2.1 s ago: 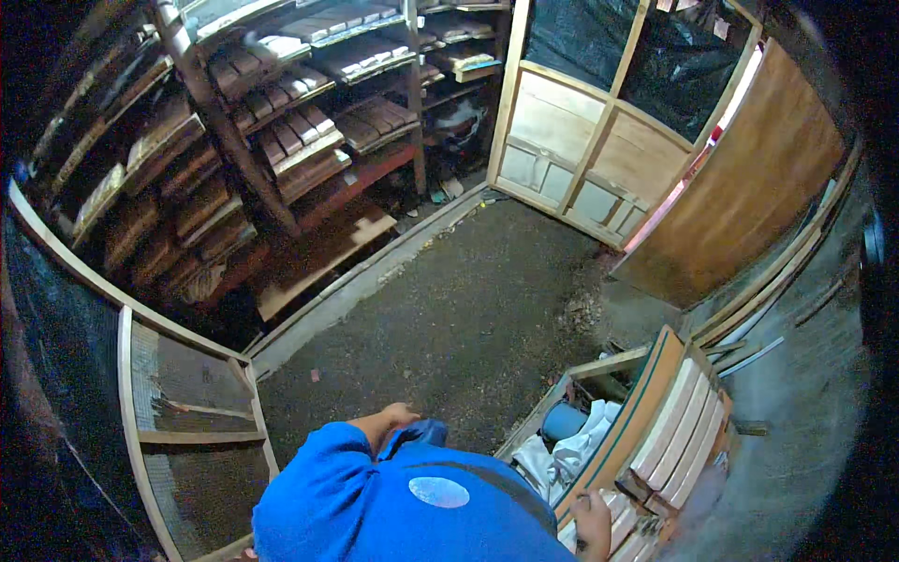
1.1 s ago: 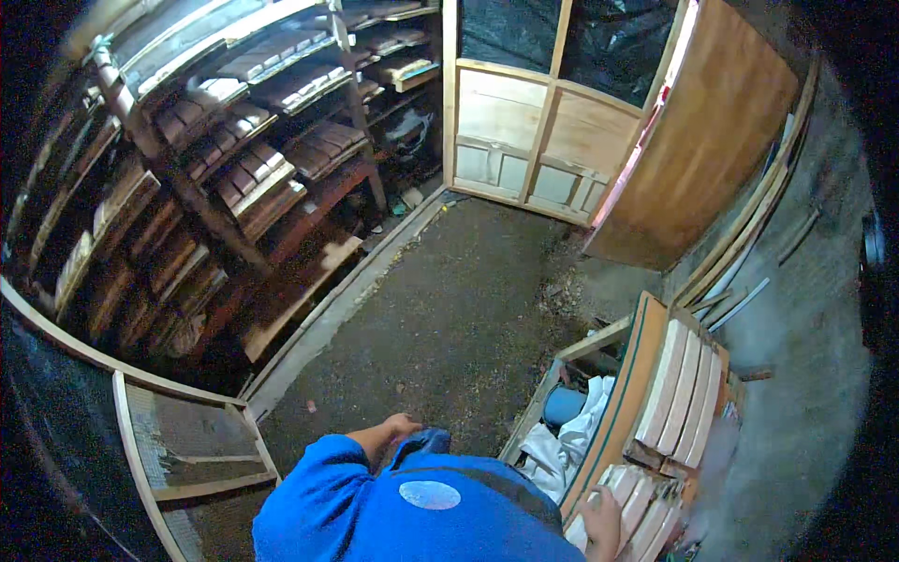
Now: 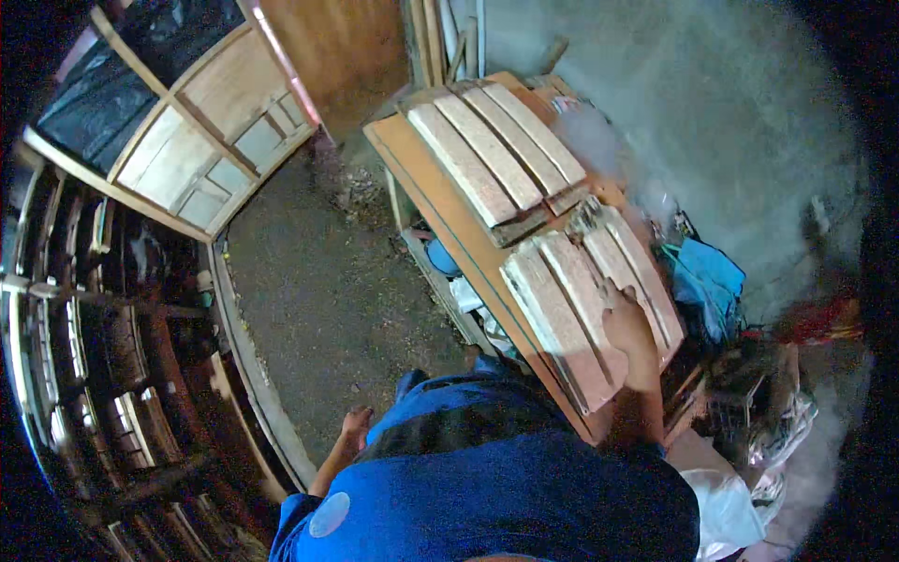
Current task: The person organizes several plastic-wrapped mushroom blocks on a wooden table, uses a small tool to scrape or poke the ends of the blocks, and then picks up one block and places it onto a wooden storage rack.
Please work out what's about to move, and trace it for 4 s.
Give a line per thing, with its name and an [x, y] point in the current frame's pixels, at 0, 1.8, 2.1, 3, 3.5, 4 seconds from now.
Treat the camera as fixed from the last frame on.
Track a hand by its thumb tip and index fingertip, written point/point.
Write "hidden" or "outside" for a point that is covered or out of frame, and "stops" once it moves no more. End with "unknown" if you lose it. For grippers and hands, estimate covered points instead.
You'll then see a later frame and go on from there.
small thin scraping tool: [608, 288] [697, 280] hidden hidden hidden hidden
left hand: [369, 411]/[368, 407] [362, 387]/[361, 390] [364, 398]/[364, 398] [392, 415]/[385, 409] [406, 350]/[403, 337] [489, 289]/[494, 263]
right hand: [604, 308]/[606, 278] [703, 305]/[713, 300] [695, 297]/[696, 295] [674, 271]/[677, 269] [627, 406]/[631, 403] [605, 382]/[619, 377]

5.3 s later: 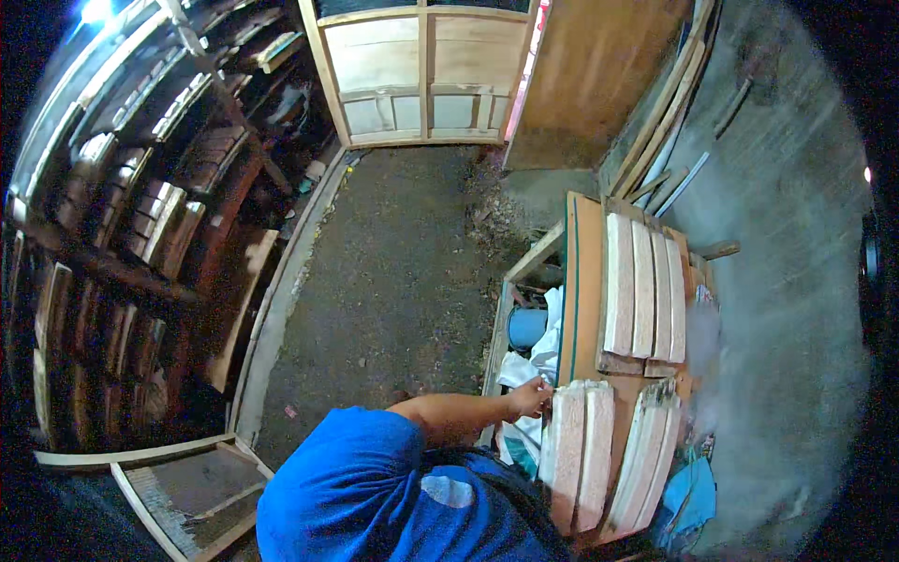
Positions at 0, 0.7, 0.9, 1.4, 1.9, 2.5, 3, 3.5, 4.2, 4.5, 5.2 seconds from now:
board with two wrapped mushroom blocks: [579, 455] [578, 458] [574, 462] [521, 412] [387, 326] [365, 284] [351, 266] [354, 221] [337, 132] [326, 108] [317, 76]
left hand: [556, 389]/[551, 391] [553, 393]/[551, 404] [544, 395]/[549, 406] [460, 344]/[473, 348] [328, 297]/[342, 296] [294, 283]/[305, 282] [272, 269]/[282, 266] [271, 219]/[286, 210] [228, 312]/[241, 312] [233, 354]/[247, 353] [278, 315]/[272, 325]
right hand: [590, 489]/[594, 490] [585, 495]/[588, 495] [581, 495]/[583, 494] [564, 477]/[564, 471] [517, 394]/[508, 376] [503, 334]/[485, 320] [481, 316]/[456, 301] [451, 283]/[429, 263] [390, 179]/[382, 170] [368, 154]/[363, 149] [338, 108]/[337, 107]

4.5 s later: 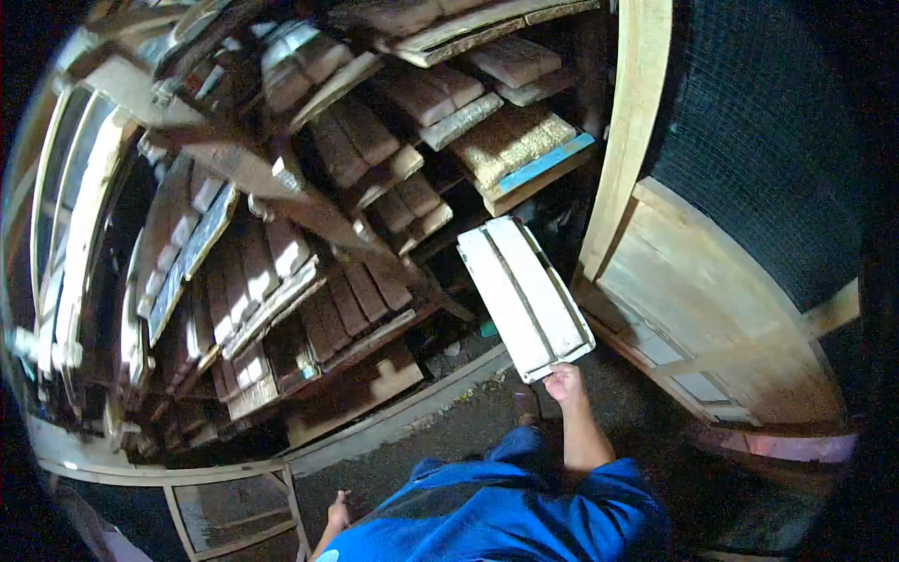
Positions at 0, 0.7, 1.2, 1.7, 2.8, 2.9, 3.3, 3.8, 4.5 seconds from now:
board with two wrapped mushroom blocks: [524, 296] [520, 223] [564, 210] hidden hidden hidden hidden hidden hidden
left hand: [337, 486]/[351, 486] [392, 497]/[383, 490] [386, 489]/[392, 492] [382, 487]/[381, 487] [386, 468]/[390, 468] [384, 466]/[389, 468] [406, 469]/[410, 468] [427, 466]/[428, 465] [514, 395]/[511, 397]
right hand: [554, 363]/[552, 347] [540, 263]/[539, 258] [552, 214]/[551, 211] [560, 208]/[556, 206] [580, 468]/[579, 468] [576, 479]/[574, 478] [566, 507]/[571, 496] [581, 547]/[581, 544] [554, 546]/[555, 545]

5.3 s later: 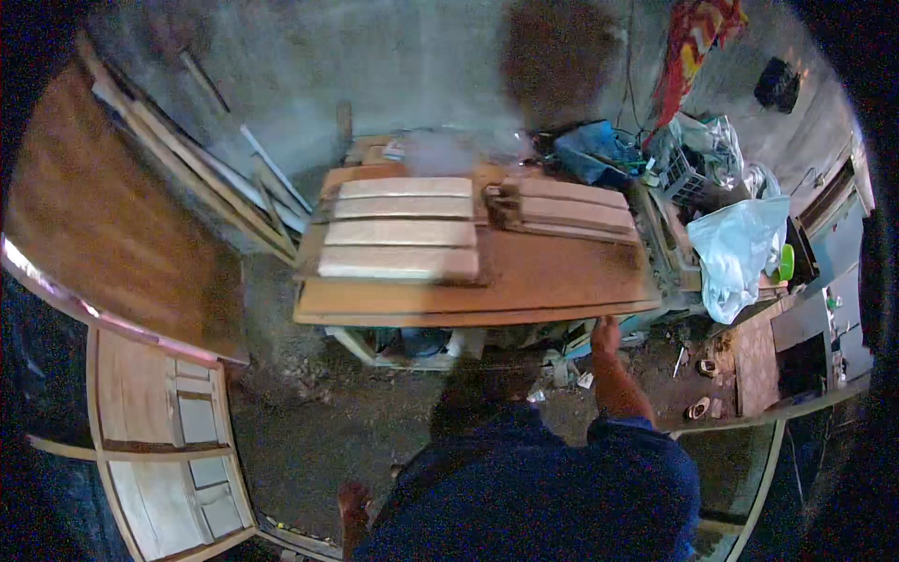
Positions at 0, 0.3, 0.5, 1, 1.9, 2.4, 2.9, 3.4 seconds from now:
board with two wrapped mushroom blocks: [565, 209] [565, 209] [573, 211] [571, 215] [560, 229] [563, 236] [573, 252] [576, 267]
left hand: [368, 494]/[368, 489] [396, 456]/[391, 447] [415, 454]/[405, 444] [427, 440]/[419, 436] [456, 397]/[446, 389] [477, 375]/[466, 366] [513, 339]/[507, 327] [537, 321]/[520, 315]
right hand: [596, 317]/[600, 317] [635, 257]/[635, 258] [632, 242]/[632, 251] [628, 244]/[625, 259] [622, 220]/[620, 226] [626, 230]/[623, 236] [639, 285]/[637, 288] [623, 352]/[613, 347]

